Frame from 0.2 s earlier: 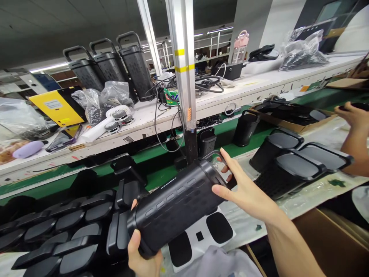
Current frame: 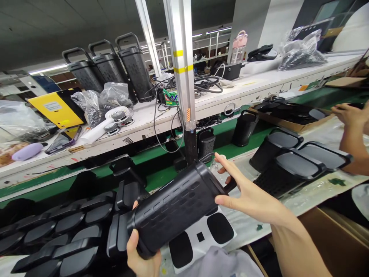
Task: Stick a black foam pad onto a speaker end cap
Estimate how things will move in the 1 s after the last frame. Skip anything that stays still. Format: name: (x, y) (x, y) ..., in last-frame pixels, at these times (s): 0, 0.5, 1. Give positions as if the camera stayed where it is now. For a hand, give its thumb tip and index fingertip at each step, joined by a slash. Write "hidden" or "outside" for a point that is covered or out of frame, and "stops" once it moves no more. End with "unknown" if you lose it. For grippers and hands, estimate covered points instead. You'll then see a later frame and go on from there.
black speaker with carry handle: (178, 208) (181, 209) (189, 211)
left hand: (131, 227)/(134, 208) (136, 228)/(138, 210) (131, 232)/(149, 210)
right hand: (214, 195)/(215, 154) (217, 196)/(218, 156) (257, 168)/(241, 182)

